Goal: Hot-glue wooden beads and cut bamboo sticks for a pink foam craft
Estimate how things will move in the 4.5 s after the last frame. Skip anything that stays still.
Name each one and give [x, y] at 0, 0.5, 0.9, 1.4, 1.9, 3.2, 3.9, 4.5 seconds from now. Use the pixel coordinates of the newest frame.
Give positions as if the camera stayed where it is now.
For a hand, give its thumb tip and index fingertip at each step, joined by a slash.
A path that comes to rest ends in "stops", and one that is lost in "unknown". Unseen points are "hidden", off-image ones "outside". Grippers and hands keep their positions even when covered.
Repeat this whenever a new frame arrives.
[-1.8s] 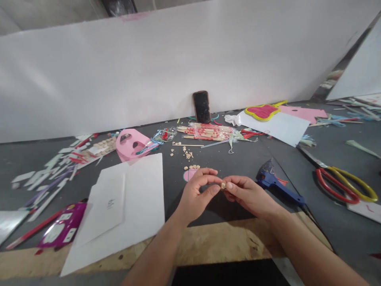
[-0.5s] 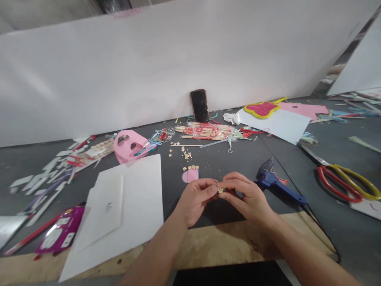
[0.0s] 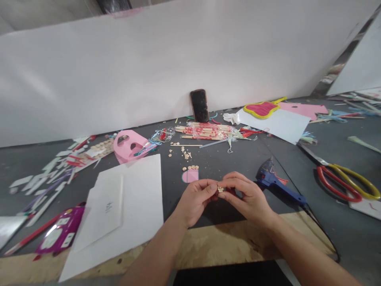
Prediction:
small wooden bead cluster: [220, 189] [219, 190] [219, 190] [220, 190] [220, 189] [226, 179] [203, 171] [198, 168]
left hand: [219, 185]/[222, 189] [219, 186]/[223, 189] [222, 189]/[225, 188] [222, 190]/[225, 188] [222, 190]/[224, 188] [202, 175]/[203, 171] [182, 167]/[185, 166] [181, 165]/[183, 168]
right hand: [221, 192]/[217, 186] [222, 193]/[217, 187] [223, 192]/[217, 187] [223, 193]/[217, 188] [225, 193]/[218, 187] [226, 183]/[223, 177] [205, 172]/[202, 172] [198, 170]/[199, 169]

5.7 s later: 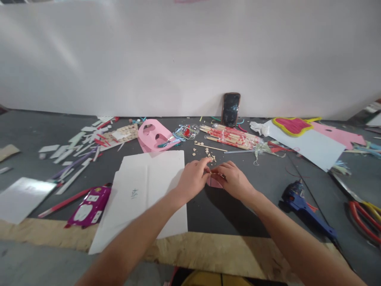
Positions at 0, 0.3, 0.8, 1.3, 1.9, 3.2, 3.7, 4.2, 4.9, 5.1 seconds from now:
small wooden bead cluster: [225, 164] [225, 160] [236, 178] hidden hidden hidden hidden hidden [220, 172] [219, 171]
left hand: [206, 173]/[213, 160] [211, 176]/[216, 166] [222, 177]/[225, 174] [216, 175]/[219, 172] [216, 199]/[220, 186] [216, 201]/[218, 188] stops
right hand: [214, 174]/[212, 175] [227, 161]/[225, 161] [238, 180]/[236, 179] [230, 181]/[228, 182] [226, 178]/[225, 180] [215, 172]/[213, 167] [217, 171]/[214, 170] [218, 173]/[217, 168] [219, 173]/[219, 169] [220, 172]/[220, 171]

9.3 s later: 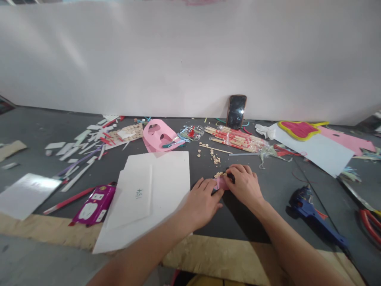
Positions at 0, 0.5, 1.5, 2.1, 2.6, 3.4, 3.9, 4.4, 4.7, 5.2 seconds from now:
small wooden bead cluster: [224, 175] [227, 176] [231, 180] [229, 177] [228, 177] hidden hidden hidden hidden hidden
left hand: [221, 205]/[223, 191] [221, 205]/[223, 190] [221, 205]/[224, 190] [221, 204]/[224, 190] [221, 204]/[223, 190] [221, 204]/[225, 189] [218, 202]/[223, 192] [236, 171]/[228, 179] [251, 165]/[255, 150] [223, 142]/[217, 144]
right hand: [227, 175]/[227, 174] [228, 178]/[229, 176] [231, 181]/[231, 178] [230, 178]/[229, 176] [231, 178]/[230, 178] [235, 188]/[234, 177] [273, 226]/[267, 218] unknown

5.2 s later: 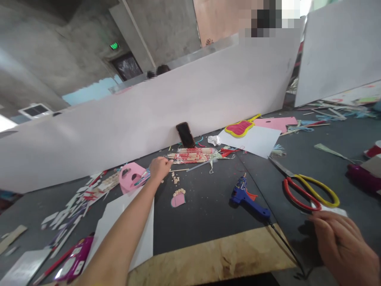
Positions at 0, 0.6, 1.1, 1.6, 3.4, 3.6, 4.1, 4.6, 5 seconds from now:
thin bamboo stick: [179, 170] [180, 167] [166, 216] [202, 241] [195, 247] [194, 241] [187, 243] [187, 245] hidden
scissors with red and yellow handles: [293, 179] [293, 179] [293, 179] [293, 179] [335, 195] [263, 255] [229, 275] [228, 275] [235, 281]
left hand: [172, 162]/[171, 165] [175, 168]/[178, 169] [149, 224]/[160, 218] [172, 246]/[183, 243] [186, 255]/[191, 253] [184, 250]/[190, 248] [181, 253]/[187, 253] [186, 260]/[190, 264] [189, 265]/[193, 270]
right hand: [315, 219]/[311, 222] [301, 214]/[303, 219] [307, 224]/[306, 218] [210, 264]/[207, 260] [299, 223]/[312, 190] outside/[243, 239] outside/[214, 266] outside/[221, 266] outside

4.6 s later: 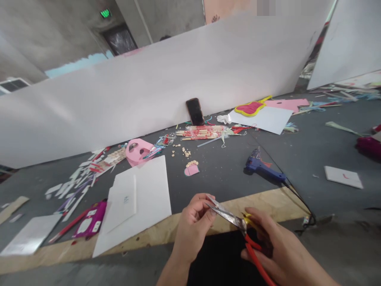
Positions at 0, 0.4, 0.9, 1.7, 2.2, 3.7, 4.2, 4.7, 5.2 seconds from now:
scissors with red and yellow handles: [245, 227] [251, 232] [251, 232] [250, 228] [249, 231] [251, 234] [250, 228] [251, 228] [252, 231]
left hand: [218, 206]/[220, 212] [221, 211]/[223, 216] [220, 211]/[222, 216] [216, 210]/[219, 213] [217, 210]/[218, 216] [224, 217]/[226, 222] [221, 212]/[223, 214] [226, 215]/[228, 219] [226, 212]/[227, 217]
right hand: [249, 247]/[246, 215] [249, 255]/[257, 240] [242, 250]/[259, 245] [241, 253]/[256, 235] [239, 244]/[256, 240] [240, 245]/[256, 242] [237, 242]/[254, 236] [239, 240]/[254, 232] [240, 238]/[258, 240]

